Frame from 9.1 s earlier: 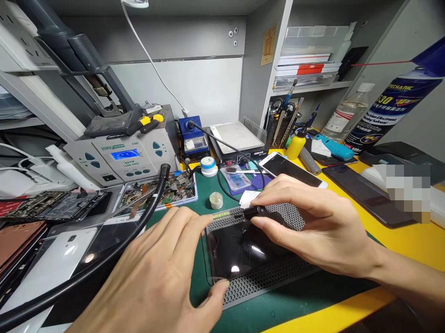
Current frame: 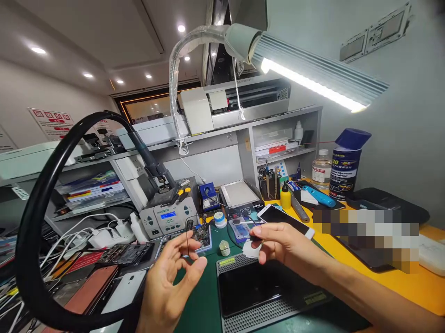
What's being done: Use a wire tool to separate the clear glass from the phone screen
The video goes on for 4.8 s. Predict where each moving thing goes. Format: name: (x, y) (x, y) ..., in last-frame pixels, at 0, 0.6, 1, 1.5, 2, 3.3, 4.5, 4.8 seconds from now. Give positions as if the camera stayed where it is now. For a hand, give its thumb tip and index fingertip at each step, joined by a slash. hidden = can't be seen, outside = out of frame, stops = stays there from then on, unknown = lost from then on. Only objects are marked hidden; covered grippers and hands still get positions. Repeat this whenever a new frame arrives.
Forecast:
small black brush cap: (254, 236) (247, 249) (242, 236) (221, 226) (221, 232) (221, 236) (233, 219) (235, 229)
clear glass screen panel: (198, 245) (187, 241) (181, 238) (171, 232) (169, 242) hidden (196, 299) (206, 287)
left hand: (202, 256)/(193, 235) (207, 244)/(210, 247) (179, 235)/(179, 238) (171, 238)/(170, 235) (163, 237)/(166, 233) unknown
right hand: (253, 229)/(250, 239) (247, 247)/(241, 246) (239, 240)/(238, 236) (217, 229)/(218, 225) (217, 236)/(217, 231) (217, 242)/(215, 237) (232, 218)/(230, 212) (231, 227)/(232, 223)

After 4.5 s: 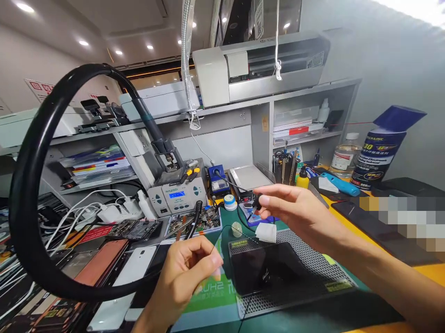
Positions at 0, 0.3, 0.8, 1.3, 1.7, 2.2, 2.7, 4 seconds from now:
small black brush cap: (257, 201) (260, 212) (259, 217) (259, 216) (258, 216) (263, 212) (241, 208) (234, 219)
clear glass screen panel: (217, 283) (227, 271) (233, 270) (231, 270) (230, 270) (228, 261) (193, 235) (197, 245)
left hand: (222, 252)/(216, 271) (224, 253)/(218, 274) (221, 256)/(217, 279) (221, 257)/(216, 281) (221, 256)/(217, 279) (222, 243)/(220, 257) (188, 224)/(184, 220) (191, 228)/(190, 229)
right hand: (258, 200)/(252, 194) (257, 210)/(255, 206) (256, 218)/(253, 210) (255, 219)/(253, 210) (257, 215)/(254, 209) (264, 222)/(264, 207) (242, 212)/(238, 208) (234, 223)/(229, 220)

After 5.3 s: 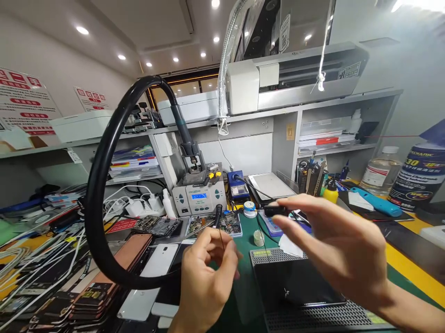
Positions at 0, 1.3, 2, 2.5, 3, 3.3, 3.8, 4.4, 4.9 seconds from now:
small black brush cap: (275, 211) (270, 235) (270, 238) (269, 240) (269, 243) (269, 244) (269, 248) (267, 251) (266, 253)
clear glass screen panel: (240, 259) (244, 270) (245, 270) (244, 270) (242, 271) (241, 271) (238, 267) (236, 267) (234, 266)
left hand: (236, 238)/(234, 249) (236, 250)/(239, 259) (235, 249)/(238, 258) (234, 248)/(237, 257) (231, 246)/(234, 254) (229, 247)/(232, 253) (226, 244)/(229, 250) (224, 241)/(225, 248) (221, 240)/(222, 245)
right hand: (277, 218)/(279, 203) (271, 241)/(268, 234) (273, 243)/(267, 236) (272, 246)/(267, 239) (272, 249)/(268, 244) (273, 251)/(268, 245) (274, 255)/(269, 248) (273, 258)/(269, 251) (273, 263)/(268, 256)

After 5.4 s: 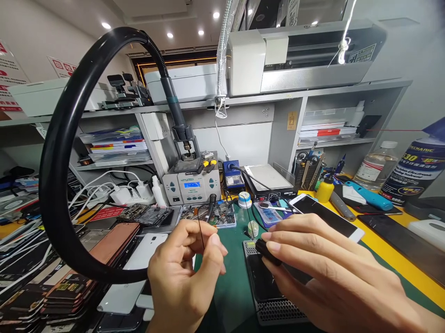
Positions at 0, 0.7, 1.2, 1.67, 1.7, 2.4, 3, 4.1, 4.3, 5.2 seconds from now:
small black brush cap: (266, 251) (265, 255) (264, 259) (263, 262) (263, 262) (263, 267) (265, 269) (265, 272) (266, 272) (273, 264)
clear glass screen panel: (227, 262) (224, 260) (222, 259) (220, 259) (220, 259) (215, 255) (215, 253) (210, 252) (210, 252) (207, 249)
left hand: (213, 233)/(215, 238) (211, 230)/(214, 236) (209, 228)/(212, 234) (207, 225)/(208, 232) (207, 225)/(208, 232) (204, 225)/(204, 231) (203, 222)/(204, 230) (198, 221)/(198, 228) (197, 220)/(197, 228) (191, 217)/(192, 225)
right hand: (273, 258)/(267, 251) (273, 264)/(264, 255) (272, 268)/(262, 260) (277, 270)/(265, 267) (277, 271)/(264, 267) (274, 275)/(261, 266) (277, 278)/(263, 271) (275, 279)/(261, 275) (276, 279)/(263, 274) (282, 268)/(268, 265)

